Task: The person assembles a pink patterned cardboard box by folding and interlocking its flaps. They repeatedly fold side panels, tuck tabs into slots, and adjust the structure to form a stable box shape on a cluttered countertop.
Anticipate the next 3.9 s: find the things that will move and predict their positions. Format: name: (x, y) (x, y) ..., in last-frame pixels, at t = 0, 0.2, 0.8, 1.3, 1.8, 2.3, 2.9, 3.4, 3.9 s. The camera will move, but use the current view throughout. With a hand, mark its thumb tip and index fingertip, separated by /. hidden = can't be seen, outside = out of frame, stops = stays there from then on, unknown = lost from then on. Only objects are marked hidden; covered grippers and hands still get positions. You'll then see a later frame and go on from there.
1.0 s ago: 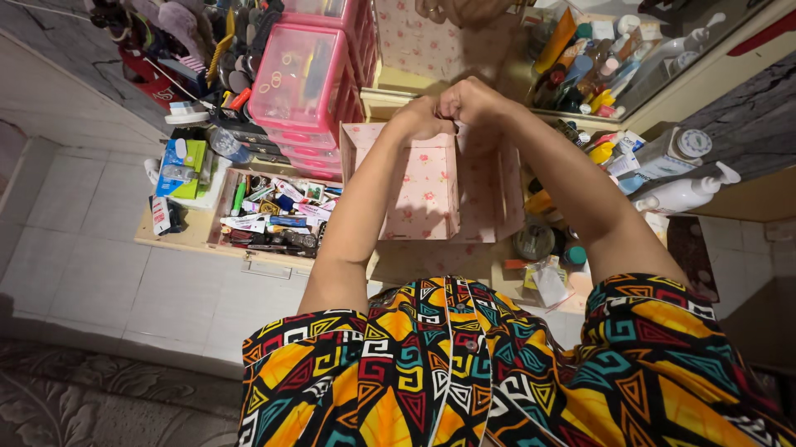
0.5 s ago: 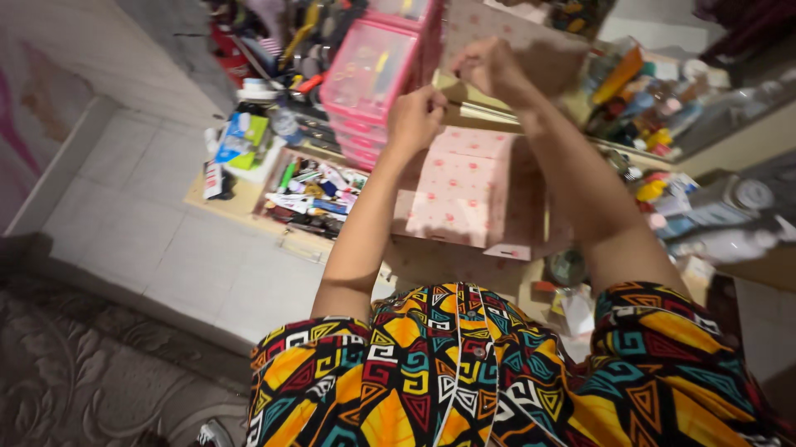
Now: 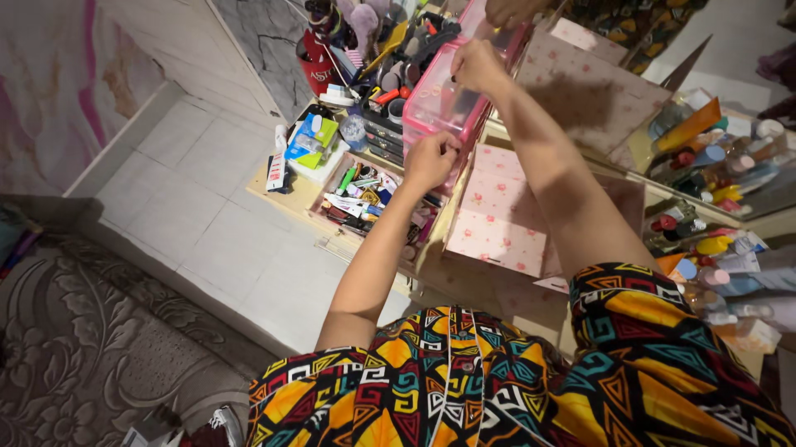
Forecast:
pink floral cardboard organizer box: (535, 217) (535, 217) (535, 217) (589, 181) (569, 175) (566, 178) (559, 176) stops
left hand: (453, 152)/(456, 148) (463, 150)/(468, 146) (597, 195)/(578, 188) (579, 194)/(573, 198) (562, 186)/(556, 195) (562, 187)/(555, 197) (566, 188)/(559, 198) stops
right hand: (461, 72)/(454, 72) (464, 70)/(459, 72) (603, 200)/(601, 196) (564, 218)/(565, 215) (549, 206)/(551, 197) (552, 211)/(549, 204) (546, 209)/(544, 205) (546, 223)/(543, 218) (542, 228)/(542, 219)

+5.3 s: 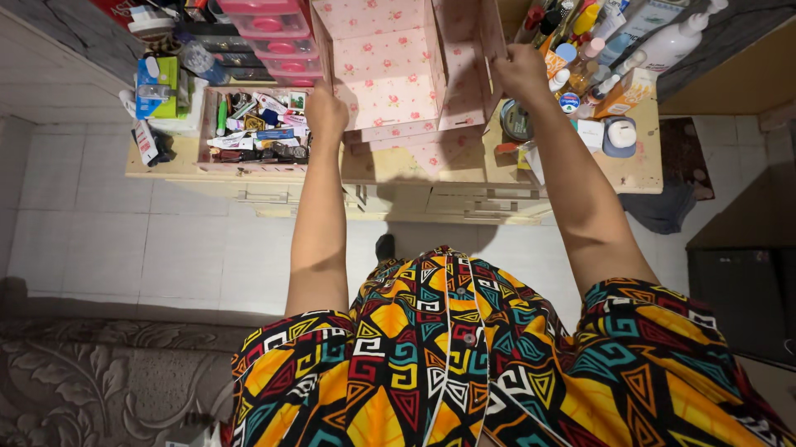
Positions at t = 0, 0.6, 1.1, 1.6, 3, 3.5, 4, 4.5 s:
pink floral cardboard organizer box: (408, 68) (425, 32) (428, 39) (430, 44) (417, 34) stops
pink floral cardboard panel: (442, 150) (442, 150) (448, 131) (528, 66) (460, 16) (471, 15) (469, 18) (494, 19)
left hand: (331, 98)/(329, 91) (349, 39)/(352, 33) (362, 36)/(360, 36) (369, 63)/(364, 38) outside outside outside (445, 44)/(455, 30)
right hand: (498, 60)/(497, 63) (445, 145)/(451, 133) (452, 164)/(445, 146) (577, 82)/(569, 73) (515, 25)/(518, 5) (512, 45)/(517, 29) (513, 61)/(514, 45) (517, 42)/(531, 15)

